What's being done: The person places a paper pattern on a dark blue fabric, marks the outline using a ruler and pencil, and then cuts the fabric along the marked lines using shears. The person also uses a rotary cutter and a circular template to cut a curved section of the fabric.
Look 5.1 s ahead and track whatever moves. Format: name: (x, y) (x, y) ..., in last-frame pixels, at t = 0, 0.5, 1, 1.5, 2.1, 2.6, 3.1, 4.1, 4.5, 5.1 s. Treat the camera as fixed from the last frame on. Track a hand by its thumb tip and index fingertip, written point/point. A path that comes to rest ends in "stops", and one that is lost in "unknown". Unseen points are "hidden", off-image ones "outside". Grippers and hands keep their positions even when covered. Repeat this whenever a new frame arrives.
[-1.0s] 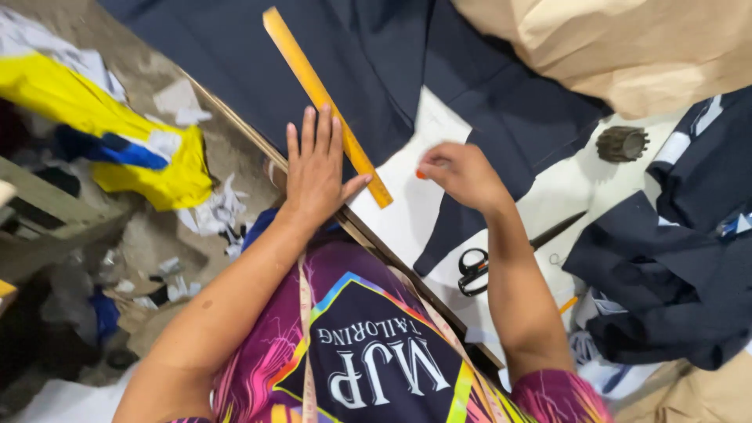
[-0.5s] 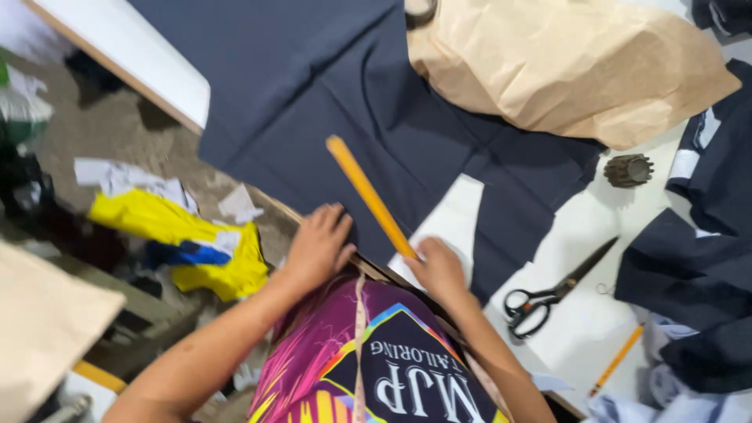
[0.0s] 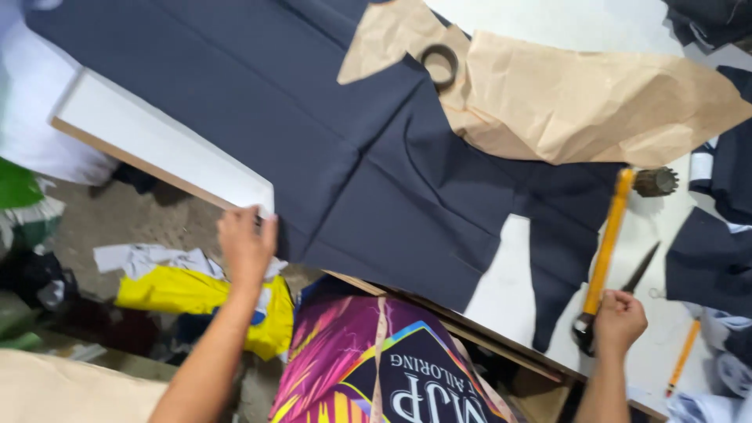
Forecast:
yellow wooden ruler: (609, 241) (597, 231) stops
cut dark blue fabric piece: (394, 211) (393, 218) (451, 200) (474, 217) (672, 239) (744, 112) (724, 161) (724, 161) (724, 161) hidden
brown paper pattern: (541, 96) (541, 96) (541, 96) (541, 96) (541, 96) (541, 96) (541, 96) (492, 96) (538, 310) outside
dark metal ring weight: (438, 66) (438, 66) (438, 66) (438, 66) (438, 66) (438, 66) (438, 66) (414, 3) outside hidden
large dark blue fabric sheet: (223, 82) (223, 82) (223, 82) (223, 82) (223, 82) (223, 82) (223, 82) (223, 82) (223, 82) (377, 108)
left hand: (269, 222)/(257, 210) (261, 247)/(255, 249) (362, 129)/(347, 100) (397, 235)/(426, 214) (615, 258)/(644, 226) unknown
right hand: (604, 289)/(609, 289) (438, 318)/(435, 306) (497, 245)/(519, 234) (471, 290)/(478, 287) (704, 235)/(681, 224) outside (585, 208)/(594, 203) (529, 151)/(528, 166) (650, 382)/(640, 392) outside

